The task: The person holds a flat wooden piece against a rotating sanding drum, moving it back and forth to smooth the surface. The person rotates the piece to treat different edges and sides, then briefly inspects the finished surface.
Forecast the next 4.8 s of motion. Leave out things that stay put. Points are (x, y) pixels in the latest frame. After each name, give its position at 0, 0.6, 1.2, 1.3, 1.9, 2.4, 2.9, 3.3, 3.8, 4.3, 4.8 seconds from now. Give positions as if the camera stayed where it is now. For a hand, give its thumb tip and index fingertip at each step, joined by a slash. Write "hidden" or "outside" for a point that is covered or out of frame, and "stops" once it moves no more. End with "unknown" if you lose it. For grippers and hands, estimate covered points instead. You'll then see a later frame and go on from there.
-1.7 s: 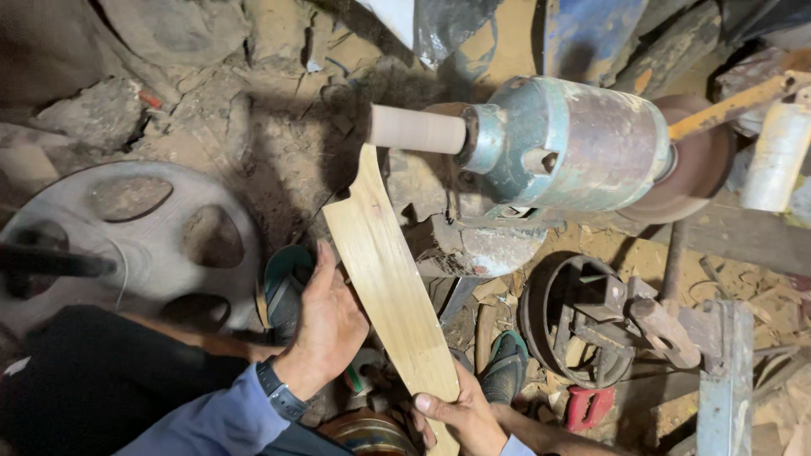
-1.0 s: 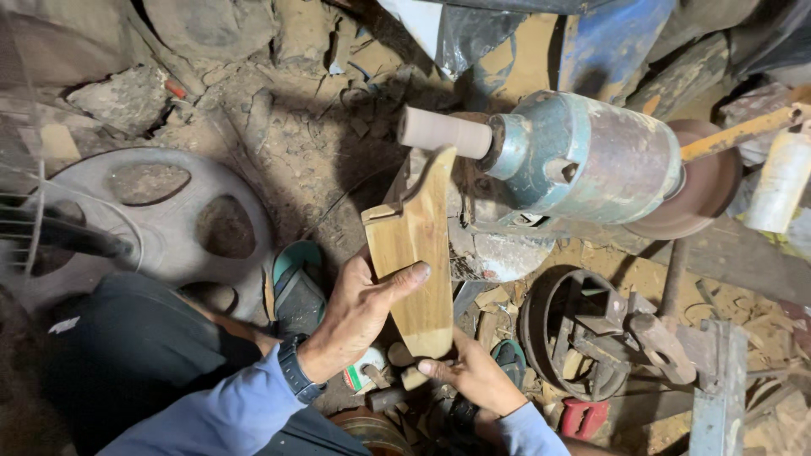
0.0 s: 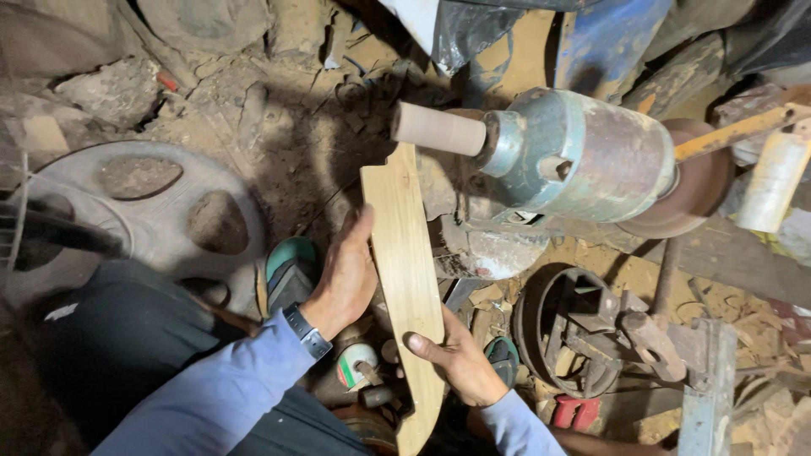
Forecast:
flat curved wooden piece: (409, 291) (324, 258) (418, 217) (430, 209) (440, 195) (437, 241) (431, 286) (429, 310) (431, 332) (446, 226) (442, 177)
left hand: (363, 211)/(385, 202) (427, 310)/(436, 299) (374, 149)/(391, 147) (394, 143)/(415, 140) (408, 146)/(432, 145) (402, 173)/(429, 162) (394, 217)/(425, 212) (391, 245)/(420, 237) (391, 264)/(420, 257) (407, 161)/(429, 151) (398, 112)/(426, 122)
right hand: (408, 339)/(409, 305) (438, 328)/(459, 275) (425, 280)/(421, 246) (428, 267)/(424, 238) (435, 258)/(435, 225) (427, 314)/(427, 274) (428, 373)/(423, 322) (428, 403)/(426, 342) (430, 421)/(434, 358) (445, 297)/(440, 263) (444, 239)/(436, 217)

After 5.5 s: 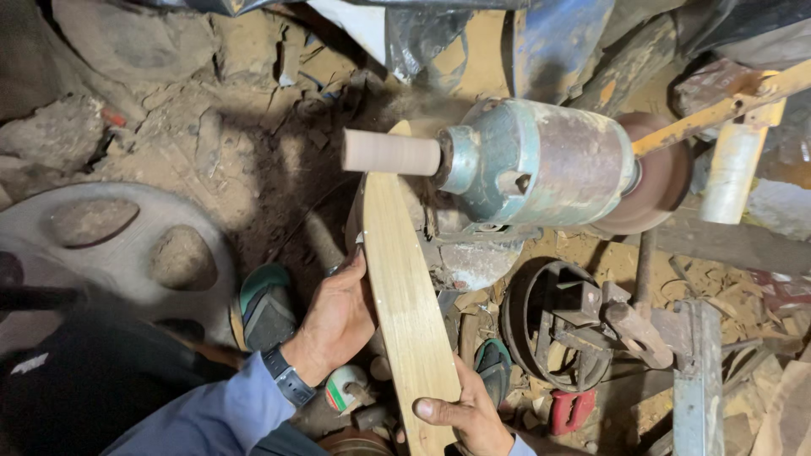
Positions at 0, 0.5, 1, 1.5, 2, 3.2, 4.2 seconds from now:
flat curved wooden piece: (408, 310) (404, 328) (408, 222) (412, 247) (411, 307) (399, 340) (375, 282)
left hand: (360, 254)/(392, 246) (355, 254)/(383, 243) (361, 142)/(392, 149) (365, 176)/(388, 166) (364, 246)/(389, 235) (351, 294)/(376, 271) (322, 213)/(342, 201)
right hand: (419, 405)/(412, 342) (420, 418)/(408, 358) (411, 293)/(405, 264) (419, 333)/(409, 302) (424, 402)/(415, 344) (449, 413)/(411, 381) (402, 355)/(384, 318)

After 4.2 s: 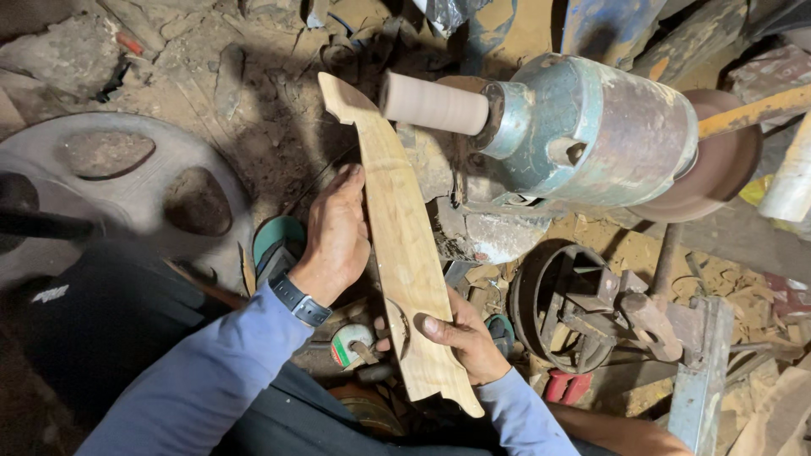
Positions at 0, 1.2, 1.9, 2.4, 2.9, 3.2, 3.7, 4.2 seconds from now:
flat curved wooden piece: (404, 247) (389, 214) (376, 192) (351, 177) (346, 178) (337, 144) (630, 68) (747, 61)
left hand: (355, 169)/(376, 159) (340, 162)/(390, 157) (333, 165)/(350, 156) (318, 165)/(343, 158) (315, 167)/(357, 182) (308, 147)/(318, 133) (638, 60)/(639, 60) outside/(798, 36)
right hand: (427, 324)/(407, 286) (451, 274)/(417, 266) (405, 325)/(406, 280) (401, 320)/(406, 291) (396, 332)/(404, 273) (430, 335)/(448, 297) (527, 328)/(537, 273) (628, 320)/(606, 257)

